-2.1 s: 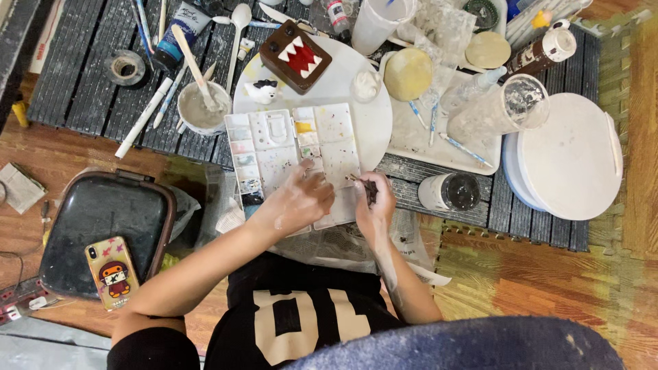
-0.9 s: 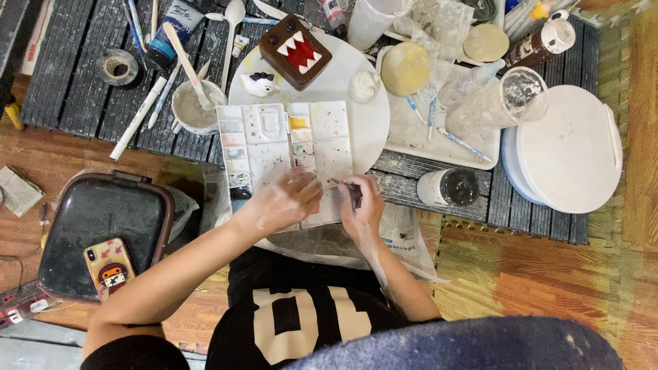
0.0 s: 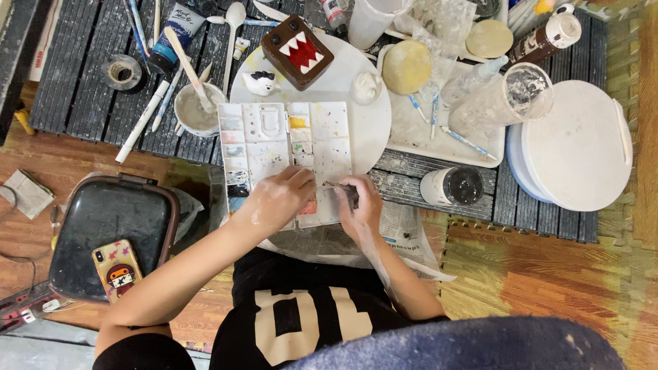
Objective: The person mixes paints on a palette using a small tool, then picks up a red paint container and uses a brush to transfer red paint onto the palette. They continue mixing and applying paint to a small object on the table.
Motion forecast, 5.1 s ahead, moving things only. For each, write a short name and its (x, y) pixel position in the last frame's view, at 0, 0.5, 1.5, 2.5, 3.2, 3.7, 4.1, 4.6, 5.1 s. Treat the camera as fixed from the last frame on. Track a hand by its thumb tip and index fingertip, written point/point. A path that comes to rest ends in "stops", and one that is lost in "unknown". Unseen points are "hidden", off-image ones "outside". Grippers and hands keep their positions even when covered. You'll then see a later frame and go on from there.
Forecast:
small metal sculpting tool: (336, 186) (336, 186) (350, 191) (376, 239) (366, 233) (375, 216) (374, 214) (375, 212) (393, 160)
left hand: (298, 197)/(305, 191) (299, 199)/(304, 192) (319, 233)/(315, 232) (328, 250)/(327, 244) (314, 244)/(308, 238) (310, 243)/(309, 238) (307, 238)/(309, 233) (315, 235)/(300, 231) (231, 196)/(232, 193)
right hand: (338, 187)/(345, 183) (336, 188)/(344, 183) (350, 194)/(357, 188) (373, 245)/(371, 237) (366, 238)/(358, 228) (377, 221)/(373, 210) (373, 221)/(370, 207) (372, 215)/(374, 203) (392, 167)/(393, 150)

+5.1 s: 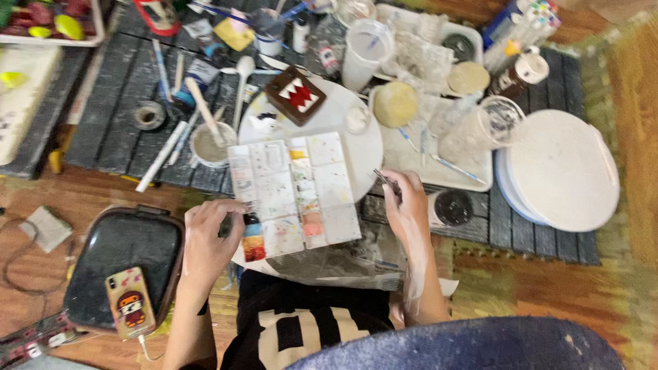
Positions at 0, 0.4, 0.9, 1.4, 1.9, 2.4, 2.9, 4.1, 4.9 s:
small metal sculpting tool: (386, 181) (364, 172) stops
red paint jar: (158, 14) (158, 14) outside (248, 158) (292, 254) (329, 271) (300, 270) (244, 285) (320, 272)
white jar lid: hidden outside outside (299, 179) (341, 251) (377, 272) (338, 261) (282, 260) (350, 269)
left hand: (241, 216)/(242, 212) (177, 78)/(158, 74) outside (279, 171)/(288, 144) (339, 240)/(320, 211) (338, 284)/(332, 228) (302, 289)/(302, 233) (257, 305)/(266, 245) (299, 305)/(317, 252)
right hand: (385, 187)/(384, 172) (376, 168)/(382, 150) (404, 186)/(402, 175) (342, 219)/(347, 172) (325, 229)/(329, 227) (351, 250)/(353, 253) (320, 272)/(320, 237) (294, 284)/(273, 272) (363, 286)/(351, 299)

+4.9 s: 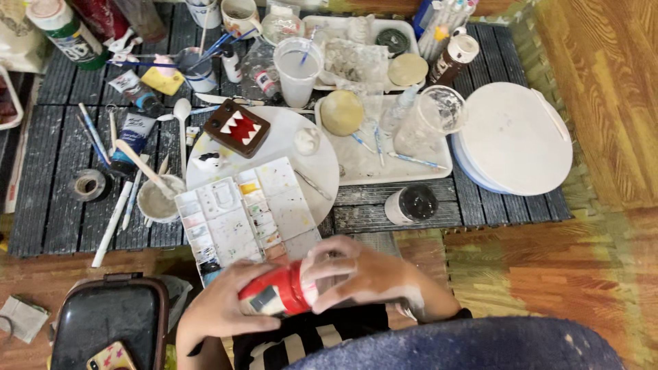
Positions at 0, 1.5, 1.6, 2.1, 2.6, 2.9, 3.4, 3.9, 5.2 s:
red paint jar: (276, 292) (235, 270) (234, 269) (254, 257) (258, 253) (252, 250) (254, 245) (255, 241) (197, 258)
white jar lid: (311, 281) (361, 173) stops
blue and white paintbrush: (378, 144) (389, 132) (368, 144) (350, 163) (367, 177) (353, 211) (335, 240) (308, 247) (330, 222)
left hand: (273, 329)/(283, 270) (257, 290)/(220, 251) (257, 287)/(221, 253) (276, 284)/(251, 243) (272, 272)/(241, 235) (262, 262)/(232, 230) (254, 260)/(233, 227) (252, 258)/(236, 223) (216, 264)/(171, 241)
right hand: (334, 294)/(319, 310) (383, 162)/(389, 142) (377, 171)/(377, 144) (336, 182)/(338, 158) (349, 182)/(340, 186) (339, 215)/(339, 207) (328, 243)/(328, 236) (308, 252)/(309, 248) (338, 220)/(342, 214)

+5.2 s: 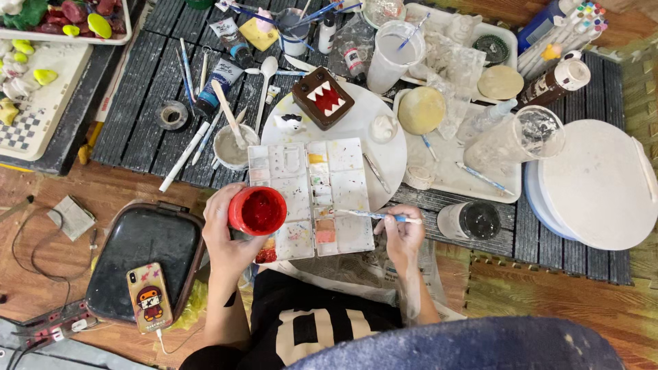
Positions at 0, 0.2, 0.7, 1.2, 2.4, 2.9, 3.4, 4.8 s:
red paint jar: (257, 212) (264, 212) (263, 209) (268, 213) (290, 219) (295, 220) (287, 216) (348, 247)
white jar lid: (419, 175) (419, 175) (419, 175) (419, 175) (419, 175) (419, 175) (419, 175) (375, 220)
blue and white paintbrush: (378, 216) (370, 214) (370, 212) (383, 212) (382, 221) (376, 221) (440, 180) (380, 173)
left hand: (271, 222)/(241, 189) (277, 225)/(249, 190) (274, 222)/(247, 188) (278, 224)/(254, 190) (295, 233)/(275, 196) (295, 232)/(282, 198) (296, 229)/(271, 197) (356, 274)/(358, 235)
right hand: (387, 216)/(393, 212) (383, 213)/(389, 210) (383, 213)/(389, 210) (403, 209)/(400, 213) (405, 228)/(401, 223) (398, 222)/(395, 219) (419, 201)/(416, 196) (368, 225)/(387, 221)

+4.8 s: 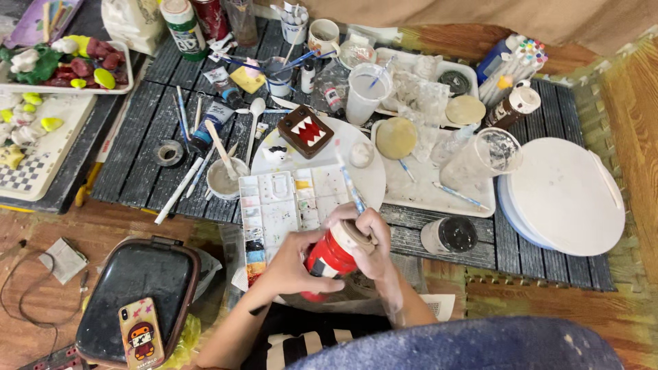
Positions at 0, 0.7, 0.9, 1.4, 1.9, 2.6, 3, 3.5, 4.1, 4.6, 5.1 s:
red paint jar: (329, 262) (334, 253) (346, 241) (340, 241) (341, 244) (303, 248) (310, 232) (324, 238) (158, 61) (172, 34) (165, 24)
white jar lid: (355, 236) (361, 228) (368, 214) (357, 222) (353, 224) (322, 229) (330, 214) (348, 225) (162, 53) (167, 27) (157, 13)
blue and white paintbrush: (352, 189) (360, 164) (372, 168) (375, 173) (356, 182) (328, 165) (349, 153) (349, 159) (384, 134) (344, 125) (356, 127)
printed plastic tissue pack: (132, 23) (132, 23) (132, 23) (132, 23) (132, 23) (132, 23) (132, 23) (132, 23) (132, 23) (132, 23) outside
left hand: (337, 287)/(339, 251) (354, 274)/(349, 242) (359, 259)/(334, 238) (353, 265)/(343, 219) (352, 264)/(333, 227) (322, 271)/(310, 221) (332, 246)/(316, 194) (342, 255)/(335, 203) (194, 75)/(144, 43) (200, 55)/(155, 29) outside
right hand: (344, 237)/(362, 233) (351, 232)/(369, 217) (352, 209)/(372, 205) (337, 230)/(359, 218) (334, 227)/(357, 214) (316, 237)/(337, 213) (312, 218)/(340, 194) (331, 231)/(358, 211) (377, 169)/(368, 163) (336, 161)/(327, 157) (347, 162)/(338, 155)

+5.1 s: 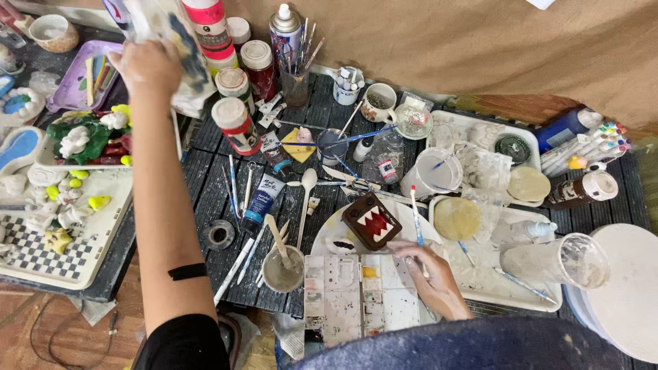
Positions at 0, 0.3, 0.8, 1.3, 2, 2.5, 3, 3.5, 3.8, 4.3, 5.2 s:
blue and white paintbrush: (417, 224) (410, 222) (390, 193) (295, 113) (302, 114) (308, 113) (311, 115) (315, 115) (319, 117) (320, 117) (412, 143)
printed plastic tissue pack: (173, 49) (164, 61) (165, 78) (167, 92) (165, 95) (164, 96) (163, 97) (165, 96) (165, 94) (161, 97) (152, 91)
left hand: (163, 41)/(153, 52) (189, 83)/(178, 70) (187, 108)/(185, 112) (199, 111)/(188, 110) (142, 92)/(160, 73) (149, 95)/(168, 78) (150, 96)/(166, 79) (155, 92)/(168, 73) (149, 89)/(164, 71) (173, 91)/(190, 84) (215, 136)/(217, 139)
right hand: (407, 262)/(397, 255) (399, 260)/(391, 255) (377, 237)/(371, 232) (297, 151)/(295, 146) (306, 156)/(303, 150) (311, 154)/(308, 149) (315, 154)/(312, 150) (318, 153)/(317, 148) (322, 153)/(321, 148) (323, 155)/(321, 150) (389, 192)/(388, 185)

